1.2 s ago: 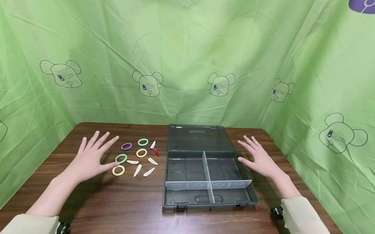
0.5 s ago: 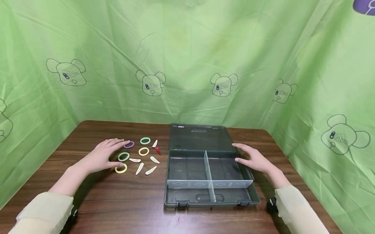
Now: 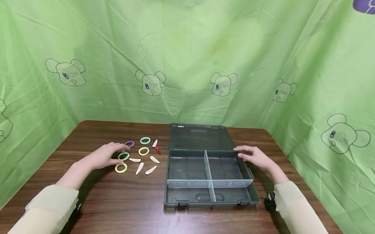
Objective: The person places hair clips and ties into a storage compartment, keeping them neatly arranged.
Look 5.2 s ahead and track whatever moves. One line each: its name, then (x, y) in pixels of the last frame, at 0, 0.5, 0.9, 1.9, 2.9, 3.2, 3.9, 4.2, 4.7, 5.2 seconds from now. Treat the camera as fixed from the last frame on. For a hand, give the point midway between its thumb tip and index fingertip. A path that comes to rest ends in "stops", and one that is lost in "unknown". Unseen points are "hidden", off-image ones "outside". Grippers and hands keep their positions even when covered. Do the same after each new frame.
mint green hair tie: (124, 156) (122, 156) (121, 157) (129, 150) (160, 146) (171, 146) (192, 148) (202, 150) (215, 153) (222, 160)
left hand: (124, 157) (120, 154) (118, 154) (127, 147) (159, 142) (170, 142) (193, 144) (203, 147) (218, 150) (225, 157)

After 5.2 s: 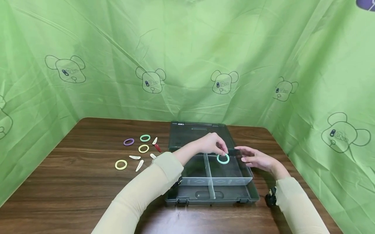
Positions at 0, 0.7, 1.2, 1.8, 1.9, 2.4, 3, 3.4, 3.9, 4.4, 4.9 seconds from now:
mint green hair tie: (223, 159) (217, 171) (216, 176) stops
left hand: (226, 155) (222, 170) (221, 175) (228, 171) (228, 171) (222, 164) (204, 157) (182, 149) (154, 150) (132, 154) (122, 159)

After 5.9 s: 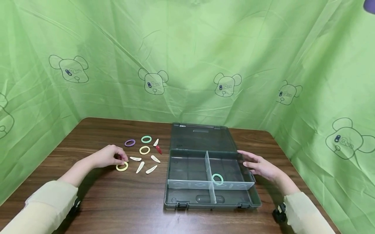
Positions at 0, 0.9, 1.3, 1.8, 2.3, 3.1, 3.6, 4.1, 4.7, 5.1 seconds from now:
yellow hair tie: (122, 166) (124, 161) (131, 157) (138, 151) (150, 142) (169, 134) (183, 134) (196, 137) (214, 142) (223, 148)
left hand: (123, 165) (126, 159) (132, 155) (139, 148) (150, 140) (170, 131) (184, 130) (198, 134) (215, 139) (224, 145)

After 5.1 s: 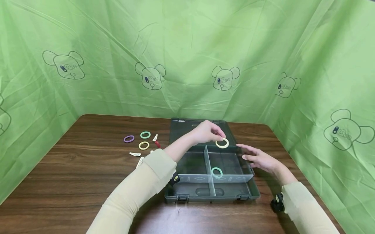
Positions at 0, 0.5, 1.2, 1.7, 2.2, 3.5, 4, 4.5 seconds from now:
yellow hair tie: (222, 143) (227, 156) (232, 169) (228, 174) stops
left hand: (223, 140) (228, 153) (232, 166) (231, 172) (233, 170) (205, 150) (176, 138) (153, 135)

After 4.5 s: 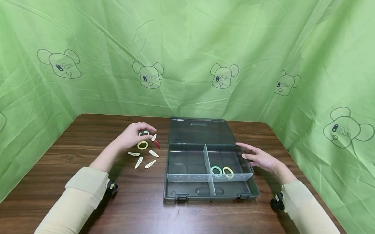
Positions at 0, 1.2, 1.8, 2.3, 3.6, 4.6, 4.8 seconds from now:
yellow hair tie: (142, 145) (141, 146) (141, 147) (144, 146) (164, 134) (204, 139) (217, 144)
left hand: (151, 135) (139, 144) (140, 145) (142, 143) (164, 130) (205, 134) (218, 139)

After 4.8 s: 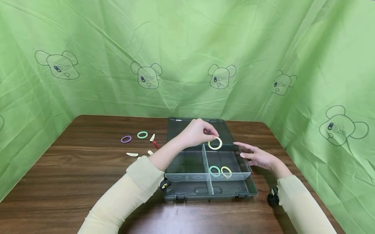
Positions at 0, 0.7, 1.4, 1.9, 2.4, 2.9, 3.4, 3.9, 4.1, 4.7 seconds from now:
yellow hair tie: (215, 143) (234, 155) (237, 165) (236, 170) (236, 172) stops
left hand: (216, 139) (237, 150) (242, 162) (241, 168) (239, 171) (239, 169) (239, 165) (235, 164) (232, 163) (215, 156)

